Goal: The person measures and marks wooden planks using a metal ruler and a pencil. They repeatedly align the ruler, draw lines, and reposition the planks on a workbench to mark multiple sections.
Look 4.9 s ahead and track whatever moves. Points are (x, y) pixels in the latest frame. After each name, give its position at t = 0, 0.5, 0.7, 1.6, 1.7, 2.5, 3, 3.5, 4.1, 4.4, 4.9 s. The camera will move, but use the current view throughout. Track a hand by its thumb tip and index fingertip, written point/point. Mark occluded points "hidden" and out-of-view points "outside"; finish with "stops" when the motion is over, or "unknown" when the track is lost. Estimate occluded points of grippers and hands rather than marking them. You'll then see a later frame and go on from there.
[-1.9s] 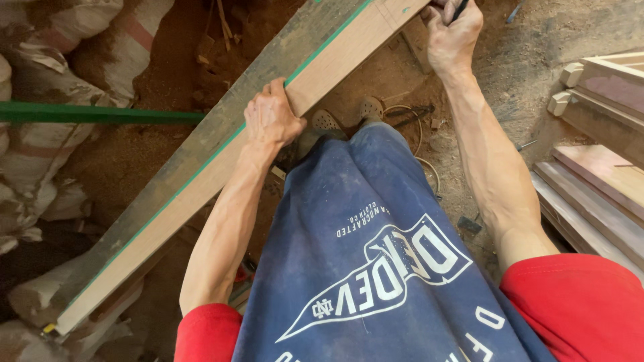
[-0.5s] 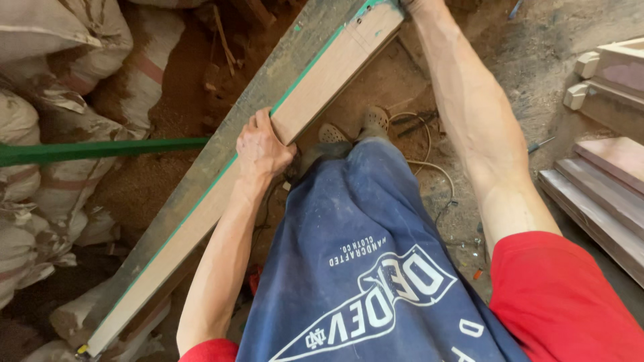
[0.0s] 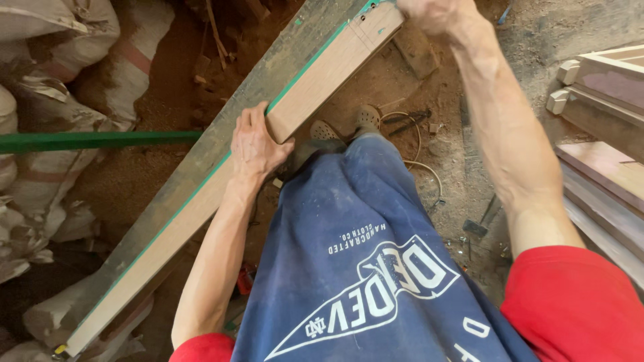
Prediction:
long wooden plank with green edge: (216, 189) (211, 193) (210, 193) (210, 187) (205, 192) (198, 216) (163, 264) (131, 293) (128, 293) (122, 293) (123, 290)
dark pencil: hidden (383, 1) outside outside outside (196, 208) (141, 279) (112, 309) (112, 304) (107, 301) (109, 293)
left hand: (289, 141)/(263, 102) (279, 149)/(255, 113) (278, 148)/(256, 113) (276, 150)/(256, 114) (277, 150)/(257, 114) (233, 262)/(222, 263) (234, 296)/(232, 294) (167, 314)/(168, 311) (120, 312)/(137, 299) (114, 317)/(129, 303) (110, 316)/(125, 303)
right hand: (417, 31)/(408, 7) (403, 35)/(388, 7) (398, 34)/(382, 2) (400, 31)/(374, 0) (392, 31)/outside (215, 221)/(198, 204) (164, 283)/(137, 272) (131, 311)/(109, 304) (125, 307)/(110, 301) (123, 306)/(108, 299) (127, 298)/(111, 291)

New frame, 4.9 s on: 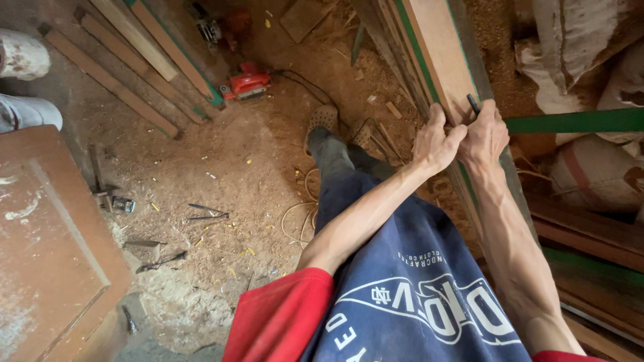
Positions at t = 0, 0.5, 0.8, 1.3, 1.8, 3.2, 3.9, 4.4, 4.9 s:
long wooden plank with green edge: (468, 131) (464, 124) (465, 125) (460, 137) (484, 189) (553, 330) (558, 353) (559, 359) outside
dark pencil: (475, 106) (476, 102) (490, 86) (474, 89) (520, 96) outside outside outside outside
left hand: (462, 127)/(438, 106) (463, 123)/(437, 106) (464, 97)/(421, 95) (447, 92)/(414, 90) (447, 100)/(421, 95) outside outside outside outside
right hand: (447, 119)/(478, 114) (444, 121)/(480, 112) (460, 100)/(470, 95) (448, 100)/(466, 99) (490, 100)/(508, 112) outside outside outside outside

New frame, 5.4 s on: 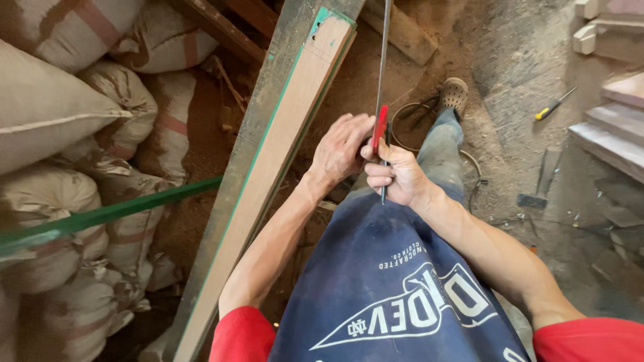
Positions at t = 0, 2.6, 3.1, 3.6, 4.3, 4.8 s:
long wooden plank with green edge: (254, 191) (262, 177) (265, 170) (264, 170) (266, 176) (266, 176)
dark pencil: (385, 171) hidden hidden (374, 19) (377, 68) (396, 40)
metal try square with red handle: (381, 101) (326, 68) stops
left hand: (371, 148)/(373, 122) (319, 92)/(306, 87) stops

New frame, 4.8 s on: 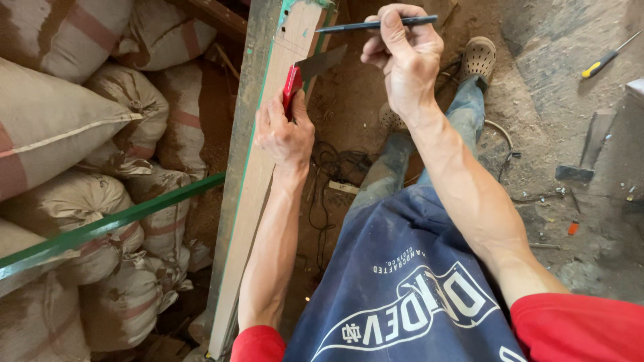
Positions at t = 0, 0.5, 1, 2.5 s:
dark pencil: (377, 24) (395, 51) (386, 58) (390, 32)
right hand: (394, 19)/(386, 17) (409, 39)/(404, 43) (402, 45)/(395, 50) (411, 21)/(406, 22)

